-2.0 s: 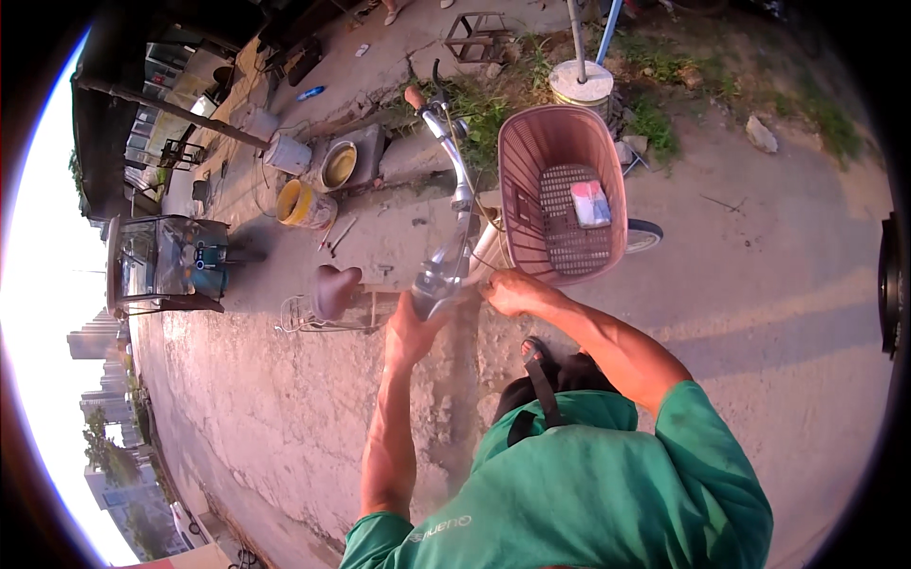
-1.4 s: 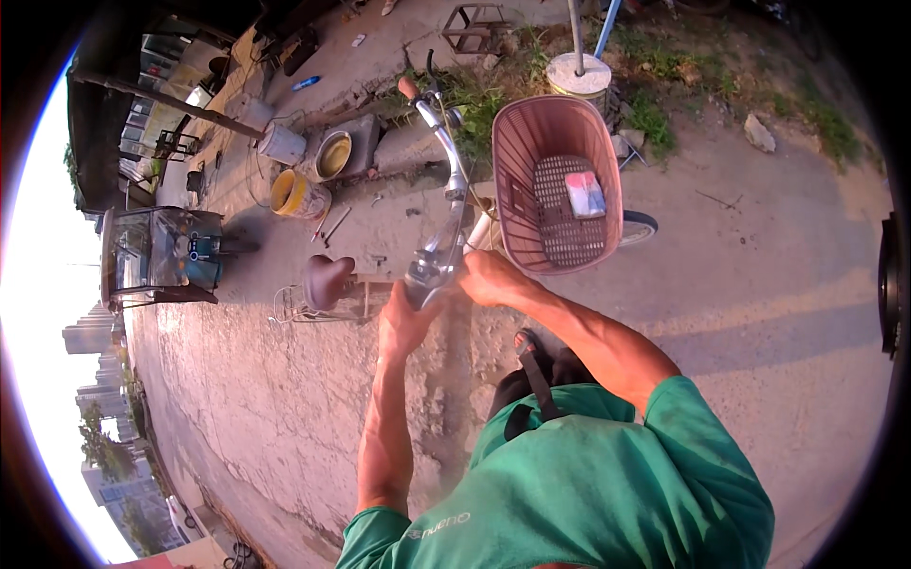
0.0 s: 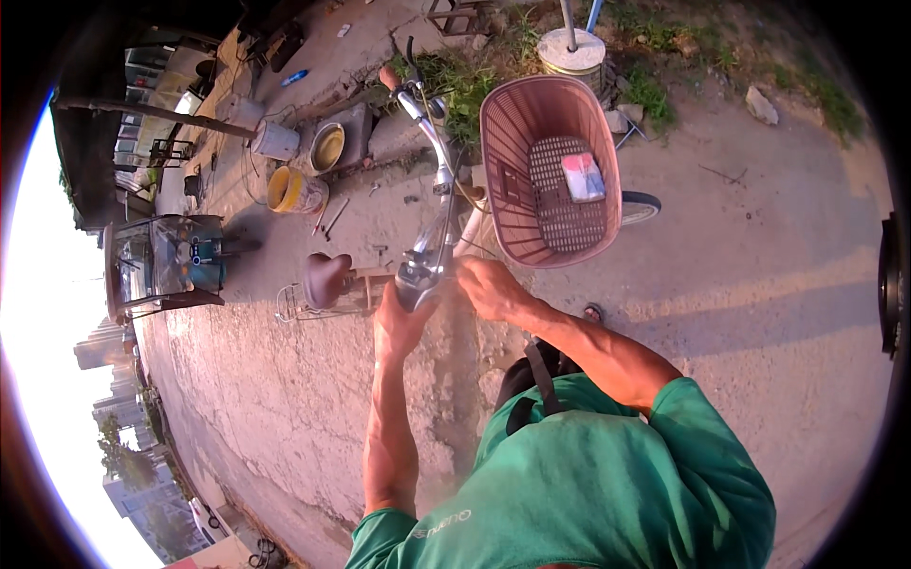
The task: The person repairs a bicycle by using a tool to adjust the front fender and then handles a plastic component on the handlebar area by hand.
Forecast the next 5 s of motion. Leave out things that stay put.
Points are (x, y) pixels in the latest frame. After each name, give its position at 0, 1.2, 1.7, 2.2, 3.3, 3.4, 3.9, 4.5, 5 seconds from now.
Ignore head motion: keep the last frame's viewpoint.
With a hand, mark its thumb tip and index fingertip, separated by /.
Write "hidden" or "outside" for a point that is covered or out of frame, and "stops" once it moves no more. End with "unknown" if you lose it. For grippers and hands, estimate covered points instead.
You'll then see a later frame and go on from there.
right hand: (458, 271)/(460, 275) (461, 272)/(459, 269) (451, 279)/(456, 274) (451, 276)/(457, 275) (435, 271)/(437, 275) (435, 271)/(437, 276) (451, 284)/(452, 286) (443, 246)/(437, 255) (443, 244)/(437, 257)

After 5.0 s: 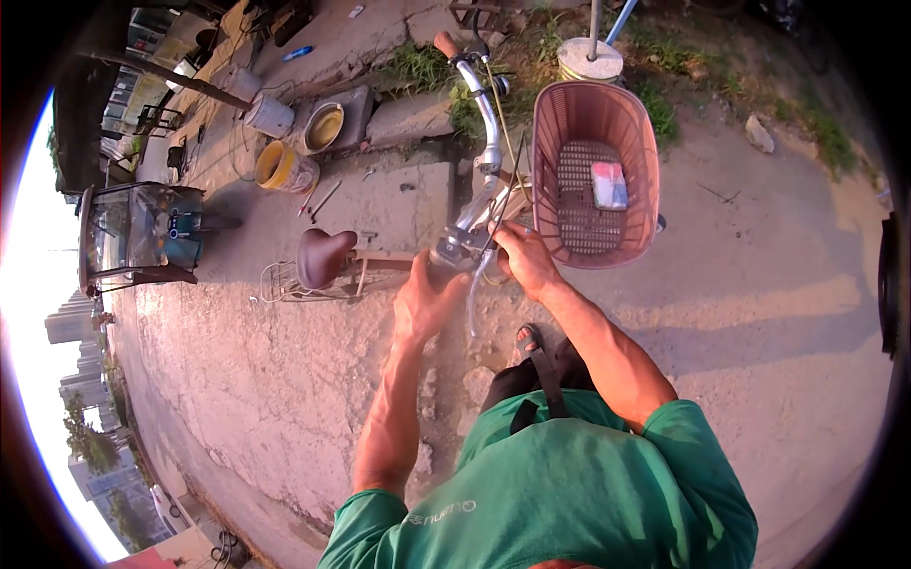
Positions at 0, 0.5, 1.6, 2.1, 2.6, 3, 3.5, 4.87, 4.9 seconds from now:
pink bicycle with front basket: (490, 193) (494, 193) (438, 202) (472, 197) (481, 190) (464, 201) stops
small metal hex key: hidden hidden (640, 289) (649, 241) (646, 226) (699, 191) (712, 216) hidden hidden
left hand: (466, 277)/(425, 255) (462, 273)/(431, 254) (430, 280)/(403, 266) (449, 283)/(424, 273) (445, 298)/(412, 279) (525, 393)/(516, 396) (689, 254)/(685, 256) (618, 190)/(613, 194) (629, 191)/(624, 193)
right hand: (492, 225)/(483, 238) (499, 225)/(488, 233) (648, 266)/(633, 279) (674, 227)/(662, 231) (644, 213)/(633, 217) (700, 189)/(697, 194) (707, 205)/(704, 210) (722, 203)/(720, 201) (721, 204)/(720, 202)

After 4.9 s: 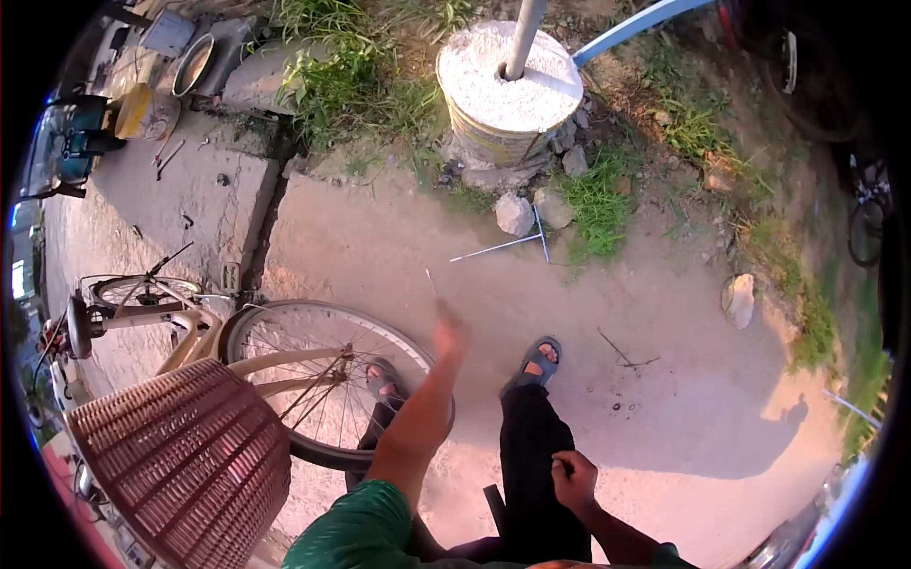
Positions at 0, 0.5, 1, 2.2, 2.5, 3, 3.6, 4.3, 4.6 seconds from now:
pink bicycle with front basket: (211, 341) (211, 341) (211, 341) (222, 322) (228, 331) (245, 327) (254, 338) (243, 325) (218, 316)
small metal hex key: hidden (439, 542) outside hidden hidden (73, 449) (78, 450) (73, 452) (69, 439)
left hand: (465, 314)/(458, 310) (424, 567)/(431, 553) outside (65, 463)/(67, 456) (70, 460)/(74, 452) (69, 448)/(74, 442) (73, 445)/(76, 442) (67, 450)/(73, 443) (67, 443)/(72, 436)
right hand: (557, 462)/(558, 457) (455, 531)/(447, 520) outside (95, 484)/(97, 475) (91, 486)/(93, 473) (99, 471)/(101, 461) (100, 471)/(102, 464) (96, 467)/(97, 460) (86, 464)/(94, 457)

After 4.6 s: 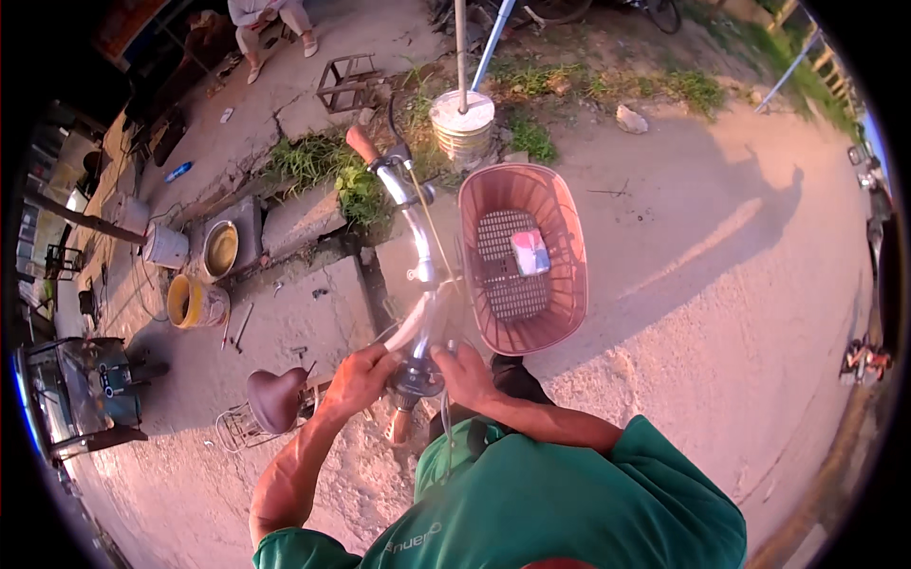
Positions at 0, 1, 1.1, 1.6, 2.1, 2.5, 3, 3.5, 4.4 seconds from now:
small metal hex key: (394, 361) (398, 358) (399, 357) (392, 361) (398, 355) (397, 340) (389, 349) (381, 357) (416, 347)
left hand: (398, 353)/(392, 366) (382, 363)/(391, 355) (383, 371)/(390, 358) (388, 380)/(385, 370) (385, 359)/(388, 349) (385, 308)/(394, 335) (407, 297)/(413, 319) (374, 364)/(384, 361) (408, 331)/(417, 339)

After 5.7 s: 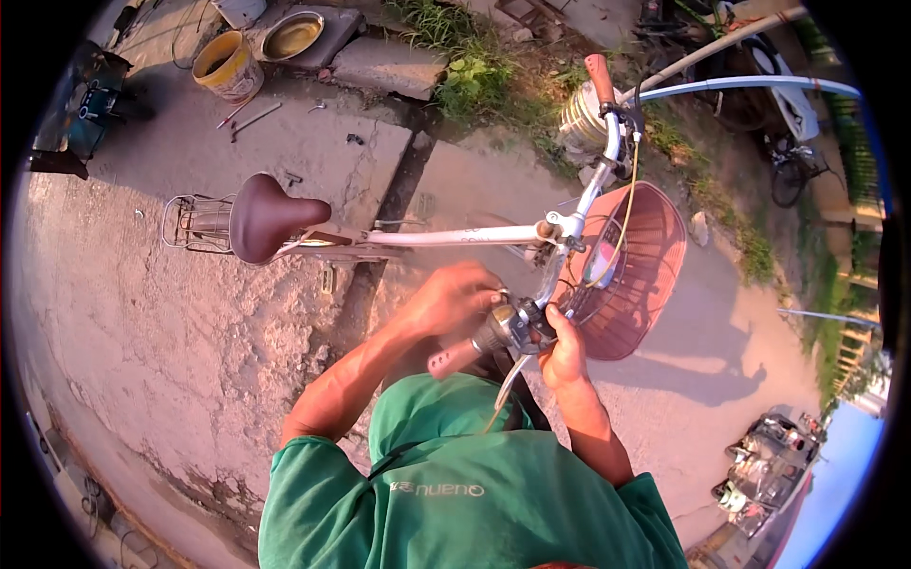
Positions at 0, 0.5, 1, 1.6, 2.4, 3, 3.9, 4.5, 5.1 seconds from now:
small metal hex key: (504, 294) (517, 295) (510, 299) (512, 296) (512, 299) (513, 304) (546, 267) (533, 256) (522, 245)
left hand: (494, 299)/(496, 292) (504, 300)/(509, 289) (498, 301)/(503, 292) (499, 296)/(510, 287) (499, 297)/(499, 295) (513, 303)/(511, 298) (540, 280)/(532, 267) (518, 261)/(510, 269) (516, 249)/(518, 256)
right hand: (549, 309)/(540, 304) (557, 318)/(542, 313) (553, 317)/(537, 306) (548, 316)/(531, 300) (546, 313)/(530, 299) (536, 323)/(525, 307) (529, 322)/(520, 306) (546, 340)/(526, 309) (529, 327)/(520, 304)

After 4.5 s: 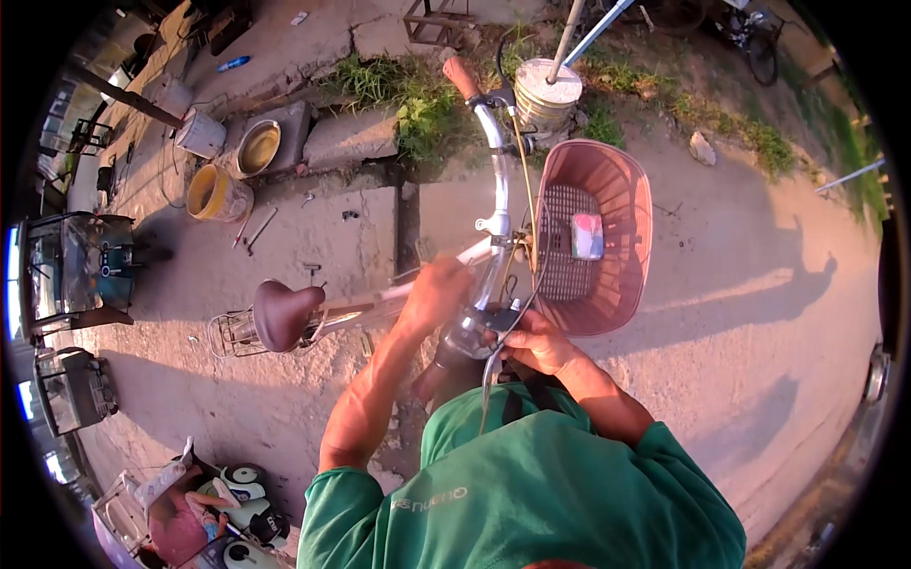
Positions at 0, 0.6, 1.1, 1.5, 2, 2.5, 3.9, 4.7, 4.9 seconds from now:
left hand: (468, 275)/(467, 284) (459, 266)/(467, 271) (454, 262)/(455, 264) (448, 306)/(448, 299) (462, 325)/(466, 309) (459, 324)/(463, 306) (443, 318)/(438, 306) stops
right hand: (508, 337)/(487, 315) (500, 329)/(488, 311) (501, 317)/(485, 310) (511, 311)/(503, 314) (509, 302)/(496, 306) (515, 298)/(503, 305) (502, 304)/(498, 303) (510, 286)/(503, 293) (516, 290)/(499, 287)

